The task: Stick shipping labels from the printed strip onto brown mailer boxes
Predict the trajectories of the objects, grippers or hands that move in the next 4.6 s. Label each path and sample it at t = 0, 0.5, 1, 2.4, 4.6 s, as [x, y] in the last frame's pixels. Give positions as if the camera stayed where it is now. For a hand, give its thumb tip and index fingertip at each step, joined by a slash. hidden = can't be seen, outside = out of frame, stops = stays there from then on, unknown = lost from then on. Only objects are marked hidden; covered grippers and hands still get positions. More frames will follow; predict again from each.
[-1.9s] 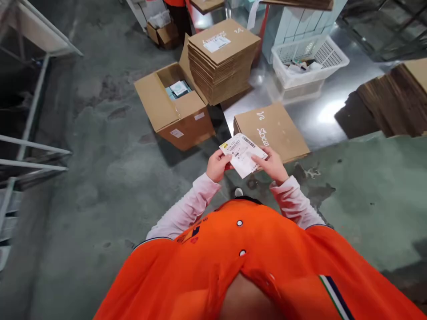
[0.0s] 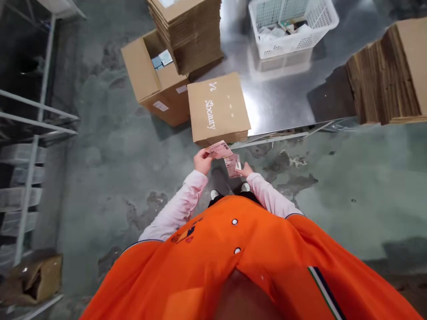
strip of printed shipping labels: [225, 156] [225, 166] [236, 200] [191, 143] [208, 103]
left hand: [216, 153]/[212, 152] [217, 162]/[221, 160] [224, 187]/[224, 183] [190, 135]/[193, 133] [204, 76]/[211, 82]
right hand: [235, 169]/[240, 163] [230, 157]/[229, 158] [226, 188]/[230, 188] [196, 137]/[198, 137] [246, 109]/[247, 91]

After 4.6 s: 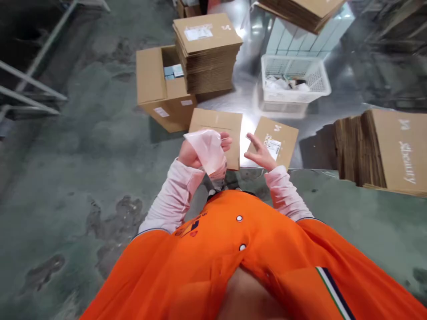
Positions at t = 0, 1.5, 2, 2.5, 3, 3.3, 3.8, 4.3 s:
strip of printed shipping labels: [209, 152] [183, 173] [192, 146] [217, 162] [208, 169] [205, 173] [185, 153] [196, 133]
flat brown mailer box: [219, 132] [219, 132] [222, 132] [269, 144] [269, 144] [269, 144] [269, 144] hidden
left hand: [211, 129]/[216, 134] [183, 178]/[189, 178] [190, 134]/[192, 136] [215, 159]/[216, 158] [209, 159]/[207, 166] [205, 184]/[207, 180] [184, 148]/[187, 149] [197, 137]/[200, 135]
right hand: [243, 155]/[247, 137] [197, 170]/[194, 154] [238, 149]/[242, 145] [227, 155]/[229, 145] [205, 154]/[209, 155] [207, 135]/[213, 127] [222, 160]/[224, 155] unknown

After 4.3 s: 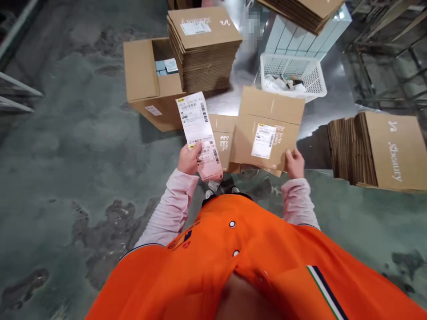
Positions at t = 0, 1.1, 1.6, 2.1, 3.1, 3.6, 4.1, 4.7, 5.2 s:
strip of printed shipping labels: [199, 136] [209, 169] [189, 185] [198, 181] [217, 174] [206, 177] [206, 177] [209, 180] [209, 167]
flat brown mailer box: [221, 140] [221, 140] [221, 140] [217, 141] [270, 148] stops
left hand: [202, 141]/[203, 138] [211, 171]/[211, 166] [194, 197]/[195, 191] unknown

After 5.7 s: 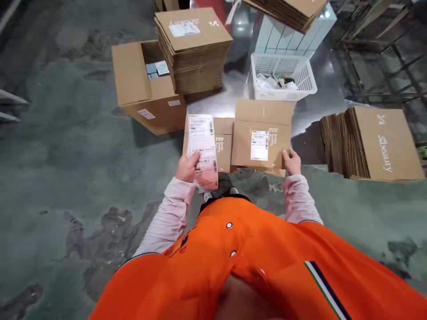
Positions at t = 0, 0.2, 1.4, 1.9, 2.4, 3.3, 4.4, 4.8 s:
strip of printed shipping labels: [203, 150] [217, 156] hidden [190, 160] [215, 158] [211, 179] [191, 151] [208, 146]
flat brown mailer box: [262, 134] [264, 145] [264, 145] [264, 145] hidden hidden hidden hidden
flat brown mailer box: [220, 144] [220, 144] [220, 144] [209, 143] [273, 146] [274, 147] [274, 147] hidden
flat brown mailer box: hidden hidden hidden hidden [208, 142] [208, 142] [214, 139] [269, 142]
left hand: [201, 150]/[201, 147] [212, 167]/[211, 158] unknown
right hand: [276, 149]/[279, 150] [245, 164]/[246, 155] [198, 165]/[196, 149] [224, 157]/[233, 149] [255, 161]/[257, 153] [208, 163]/[210, 162] [235, 151]/[238, 146] [272, 155]/[281, 149]

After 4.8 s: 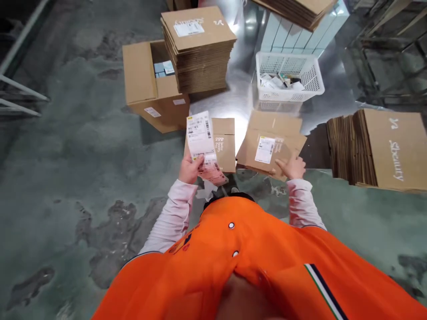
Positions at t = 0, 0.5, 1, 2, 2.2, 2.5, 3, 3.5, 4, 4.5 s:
strip of printed shipping labels: [204, 147] [212, 176] [203, 175] [186, 169] [194, 158] [190, 145] [229, 167] [212, 180] [205, 174] [184, 181]
flat brown mailer box: [220, 144] [220, 144] [220, 144] [220, 144] [208, 143] [216, 134] [274, 146] stops
left hand: [206, 155]/[203, 149] [211, 164]/[208, 169] [203, 167]/[201, 173] [187, 175]/[187, 175] [187, 155]/[189, 153] [187, 148]/[188, 146] [224, 172]/[223, 173] [210, 171]/[210, 178] [210, 183]/[207, 181] [185, 171]/[187, 173]
right hand: [271, 157]/[281, 152] [212, 169]/[213, 163] [200, 168]/[204, 165] [204, 181]/[198, 170] [227, 159]/[232, 153] [238, 153]/[242, 147] unknown

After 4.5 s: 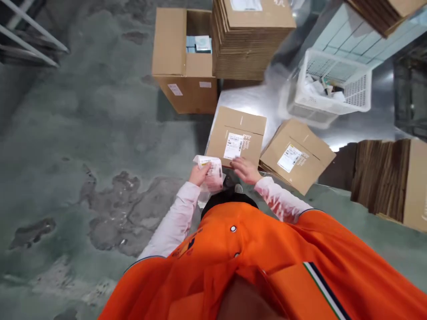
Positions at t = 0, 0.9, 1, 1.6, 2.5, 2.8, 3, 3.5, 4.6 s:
strip of printed shipping labels: [210, 172] [226, 145] [225, 150] [238, 143] [235, 173] [228, 177] [220, 183] [218, 146] [235, 178]
flat brown mailer box: [237, 138] [243, 140] [241, 140] [302, 147] [305, 154] [305, 154] [305, 154] [305, 154] hidden
flat brown mailer box: hidden hidden hidden [236, 139] [236, 139] [236, 139] [236, 139] [237, 140] [301, 151]
left hand: [214, 163]/[212, 165] [229, 142]/[228, 143] [225, 143]/[223, 144] [243, 156]/[234, 142] [239, 164]/[233, 168] unknown
right hand: [237, 169]/[233, 159] [260, 157]/[270, 150] [259, 155]/[265, 152] [304, 160]/[315, 156] [235, 159]/[239, 161] [231, 137]/[237, 130] [225, 151]/[229, 136] [252, 156]/[257, 155] [237, 167]/[238, 167]

